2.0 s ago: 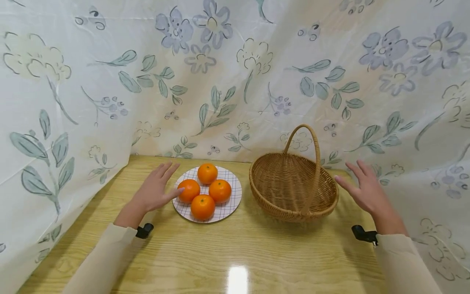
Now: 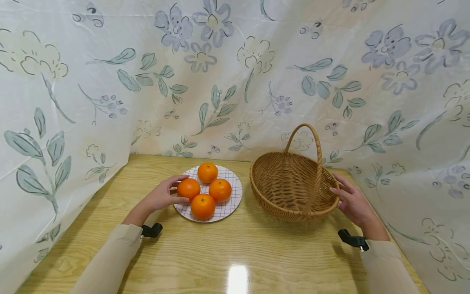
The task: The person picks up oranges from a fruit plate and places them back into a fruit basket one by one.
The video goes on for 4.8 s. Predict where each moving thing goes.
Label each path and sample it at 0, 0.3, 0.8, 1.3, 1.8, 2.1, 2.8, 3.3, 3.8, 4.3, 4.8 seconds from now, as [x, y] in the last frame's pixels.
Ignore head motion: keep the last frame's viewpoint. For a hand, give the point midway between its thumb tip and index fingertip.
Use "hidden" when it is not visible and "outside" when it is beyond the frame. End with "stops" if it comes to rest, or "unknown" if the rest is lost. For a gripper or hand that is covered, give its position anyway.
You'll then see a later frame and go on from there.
orange: [189, 189] [188, 190] [190, 188] [189, 179] [198, 170] [204, 169] [220, 165] [233, 161] [251, 153] [259, 157] [270, 162]
left hand: [190, 188] [191, 189] [192, 187] [190, 177] [199, 168] [205, 167] [222, 162] [235, 158] [251, 154] [262, 155] [275, 155]

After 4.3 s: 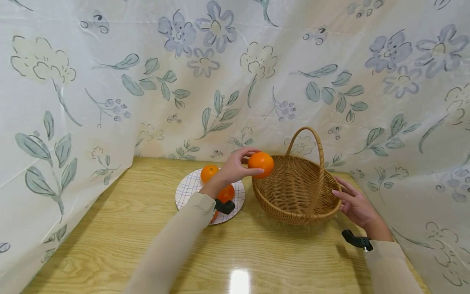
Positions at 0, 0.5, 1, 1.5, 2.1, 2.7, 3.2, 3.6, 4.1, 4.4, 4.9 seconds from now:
orange: [261, 165] [269, 175] [287, 169] [299, 164] [304, 168] [303, 175] [298, 180] [297, 194] stops
left hand: [264, 161] [278, 161] [288, 159] [294, 159] [299, 164] [301, 172] [297, 176] [297, 172] [299, 164] [287, 166] [262, 172]

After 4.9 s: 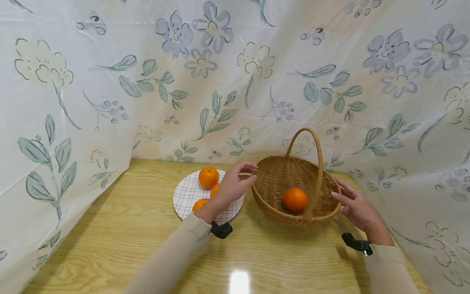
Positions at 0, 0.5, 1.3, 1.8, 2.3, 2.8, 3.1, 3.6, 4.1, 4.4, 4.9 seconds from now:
orange: [203, 208] [203, 208] [203, 208] [204, 211] [204, 210] [206, 208] [207, 205] [210, 195] [220, 184] [226, 178] [240, 171]
left hand: [258, 173] [229, 185] [210, 200] [209, 209] [208, 208] [210, 206] [211, 202] [213, 193] [223, 181] [230, 175] [245, 168]

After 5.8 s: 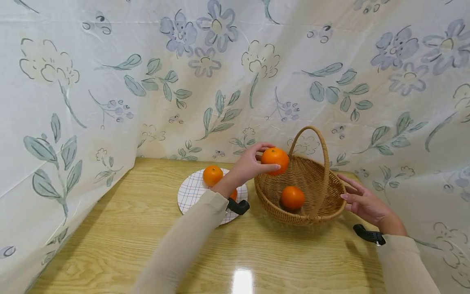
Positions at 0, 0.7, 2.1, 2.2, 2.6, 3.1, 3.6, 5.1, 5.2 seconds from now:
orange: [275, 162] [284, 161] [293, 171] [293, 171] [290, 176] [298, 198] stops
left hand: [279, 156] [291, 156] [301, 168] [300, 169] [298, 174] [298, 172] [303, 169] [229, 184] [227, 186]

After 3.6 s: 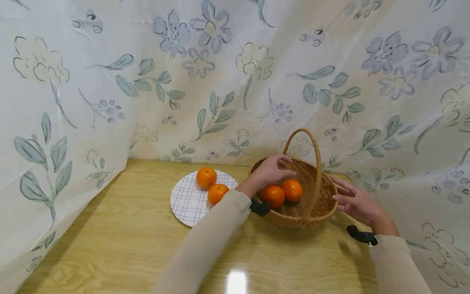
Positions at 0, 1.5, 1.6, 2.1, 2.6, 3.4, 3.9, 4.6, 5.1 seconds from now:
left hand: [297, 169] [224, 185] [222, 187] [217, 190] [218, 192] stops
right hand: [336, 187] [337, 192] [337, 192] [336, 192] [336, 191] [336, 191] [336, 191] [337, 196] [337, 196]

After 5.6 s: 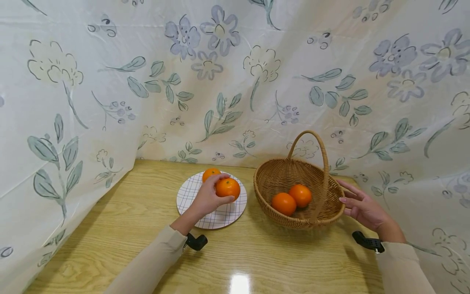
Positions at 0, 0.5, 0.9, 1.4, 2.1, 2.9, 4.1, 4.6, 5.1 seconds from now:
orange: [228, 189] [231, 186] [235, 181] [240, 174] [250, 168] [266, 165] [284, 167] [285, 170] [285, 174]
left hand: [234, 187] [237, 183] [240, 178] [247, 171] [256, 164] [272, 161] [291, 162] [291, 165] [292, 171]

